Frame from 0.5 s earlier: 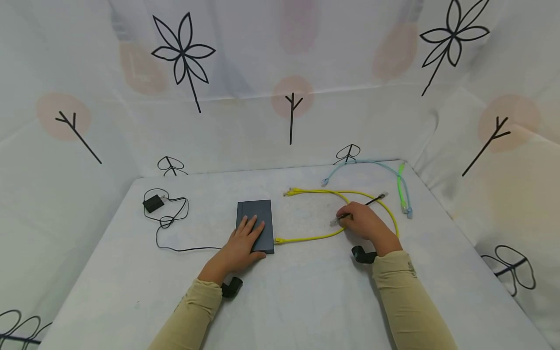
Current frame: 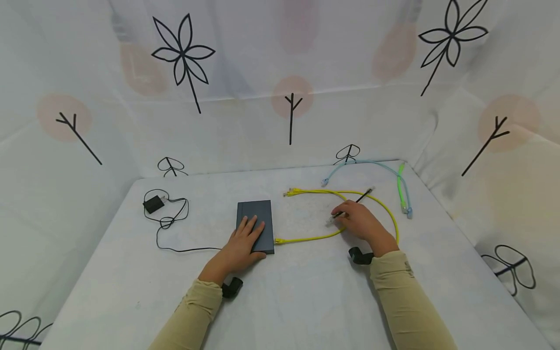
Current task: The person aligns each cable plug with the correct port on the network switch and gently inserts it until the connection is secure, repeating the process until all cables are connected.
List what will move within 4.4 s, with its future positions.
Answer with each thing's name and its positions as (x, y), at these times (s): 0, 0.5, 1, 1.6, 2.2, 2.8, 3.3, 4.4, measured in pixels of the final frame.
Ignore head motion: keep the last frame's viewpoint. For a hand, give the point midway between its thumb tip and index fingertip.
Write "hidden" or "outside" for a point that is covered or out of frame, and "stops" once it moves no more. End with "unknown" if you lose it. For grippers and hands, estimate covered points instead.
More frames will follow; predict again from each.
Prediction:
short black ethernet cable: (354, 203) (342, 201) (337, 201) (326, 205) (322, 209) (317, 213) (317, 213) (314, 220)
right hand: (343, 218) (334, 215) (327, 216) (318, 221) (313, 225) (309, 227) (309, 226) (298, 228)

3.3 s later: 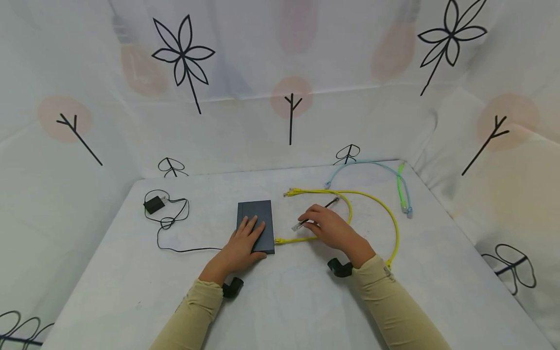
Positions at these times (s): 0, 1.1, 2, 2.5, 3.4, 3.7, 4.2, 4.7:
short black ethernet cable: (317, 213) (314, 220) (314, 225) (313, 227) stops
right hand: (309, 226) (299, 228) (297, 232) (294, 235) stops

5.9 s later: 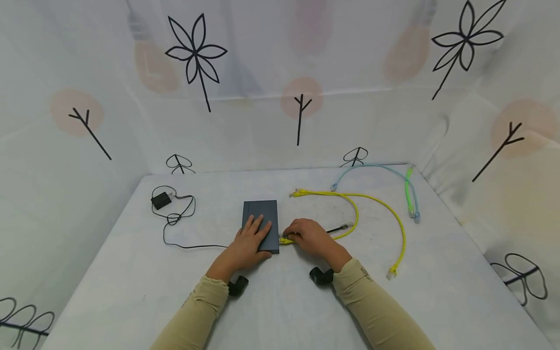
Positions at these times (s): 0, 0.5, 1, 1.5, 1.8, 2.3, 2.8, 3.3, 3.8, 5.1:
right hand: (293, 237) (294, 237) (298, 236) (304, 235) (310, 235) (329, 241) (346, 244) (364, 248) (383, 255) (402, 263)

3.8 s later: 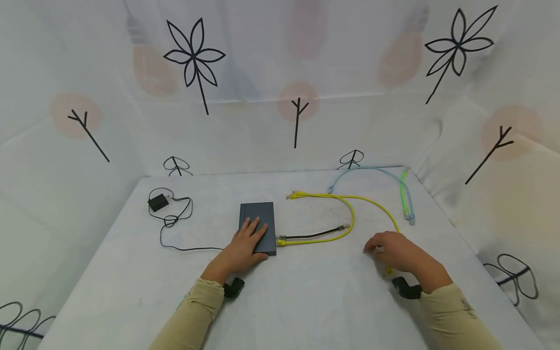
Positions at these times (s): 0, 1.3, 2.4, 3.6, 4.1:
yellow ethernet cable: (377, 204) (378, 204) (372, 206) (369, 205) (365, 202)
right hand: (379, 256) (397, 264) (354, 240) (335, 229) (323, 225)

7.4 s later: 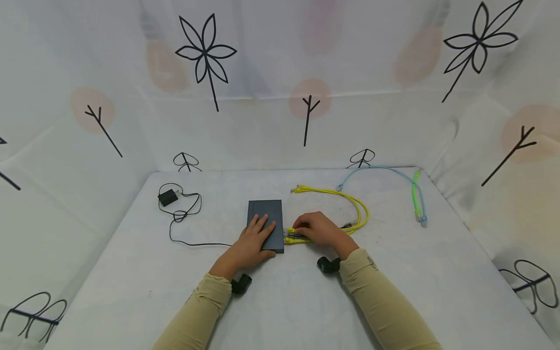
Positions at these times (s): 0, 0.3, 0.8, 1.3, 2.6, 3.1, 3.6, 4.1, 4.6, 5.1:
right hand: (301, 231) (301, 231) (299, 231) (298, 231) (297, 231) (299, 232) (304, 230) (314, 224) (329, 216) (347, 208)

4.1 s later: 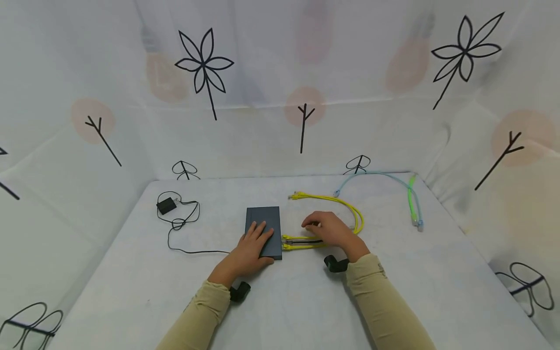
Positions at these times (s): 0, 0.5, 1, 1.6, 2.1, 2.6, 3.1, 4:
right hand: (312, 229) (326, 221) (343, 213) (360, 207) (375, 203) (390, 201) (402, 203) unknown

